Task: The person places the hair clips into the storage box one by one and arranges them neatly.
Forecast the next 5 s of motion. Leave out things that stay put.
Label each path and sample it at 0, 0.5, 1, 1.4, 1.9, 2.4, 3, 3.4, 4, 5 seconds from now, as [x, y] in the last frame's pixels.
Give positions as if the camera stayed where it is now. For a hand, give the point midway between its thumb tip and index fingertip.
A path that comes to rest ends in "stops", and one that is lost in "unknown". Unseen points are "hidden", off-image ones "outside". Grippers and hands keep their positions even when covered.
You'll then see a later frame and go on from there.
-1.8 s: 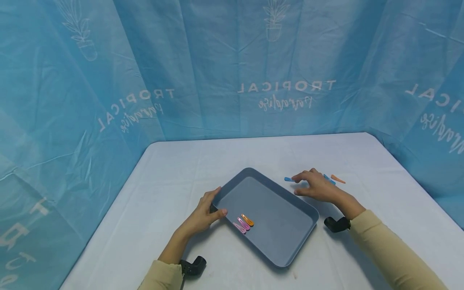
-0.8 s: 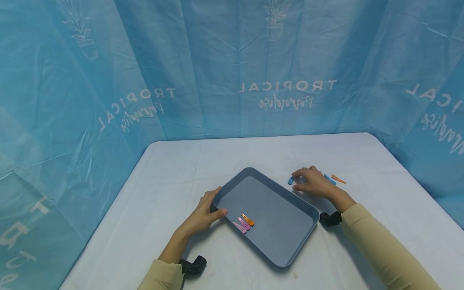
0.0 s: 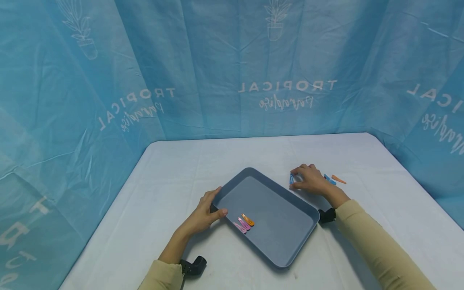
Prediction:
blue hair clip: [291, 180] [292, 180] [292, 179] [295, 177] [290, 174] [277, 178] [262, 191] [256, 200] [252, 210] [251, 216]
right hand: [285, 179] [285, 179] [285, 179] [289, 176] [284, 174] [270, 178] [254, 190] [248, 199] [245, 210] [245, 217]

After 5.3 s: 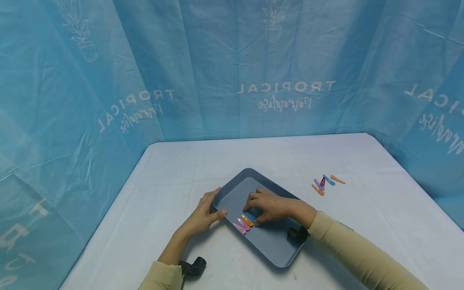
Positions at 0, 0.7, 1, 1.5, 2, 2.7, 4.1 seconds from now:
right hand: [244, 217] [244, 214] [247, 204] [258, 188] [278, 177] [302, 180] [313, 187]

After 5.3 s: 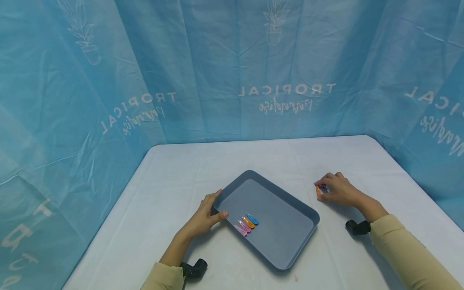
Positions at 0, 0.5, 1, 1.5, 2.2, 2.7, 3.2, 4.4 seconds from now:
orange hair clip: [318, 191] [316, 188] [308, 182] [295, 180] [274, 187] [264, 196] [258, 204] [256, 215]
right hand: [311, 190] [308, 186] [300, 181] [287, 181] [267, 187] [256, 195] [251, 203] [249, 216]

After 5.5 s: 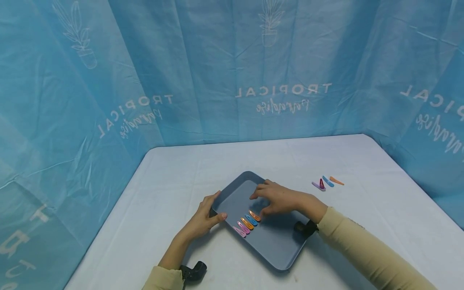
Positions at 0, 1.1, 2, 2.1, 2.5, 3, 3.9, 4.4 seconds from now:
dark red hair clip: [321, 184] [321, 184] [321, 184] [321, 184] [321, 184] [321, 183] [321, 182] [315, 176]
right hand: [250, 207] [282, 178] [308, 177] [310, 178] [314, 181] [314, 183] [314, 183] [307, 177]

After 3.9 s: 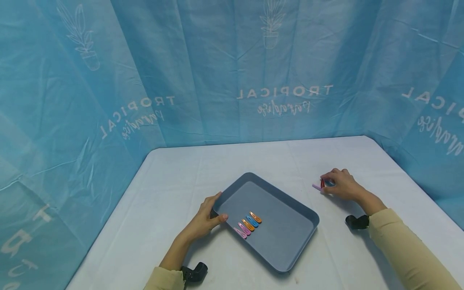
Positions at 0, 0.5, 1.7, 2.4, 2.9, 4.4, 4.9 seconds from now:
dark red hair clip: [323, 184] [316, 178] [286, 184] [270, 195] [262, 202] [259, 213] [259, 213]
right hand: [315, 184] [309, 178] [279, 185] [263, 196] [255, 202] [252, 215] [252, 215]

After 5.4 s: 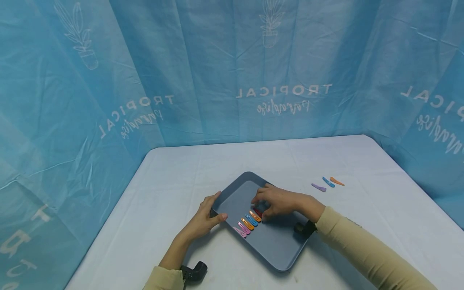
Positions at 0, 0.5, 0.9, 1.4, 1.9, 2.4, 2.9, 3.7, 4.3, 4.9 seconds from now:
right hand: [251, 211] [256, 196] [269, 184] [291, 176] [309, 175] [318, 176] [324, 180] [324, 181] [321, 181] [320, 181]

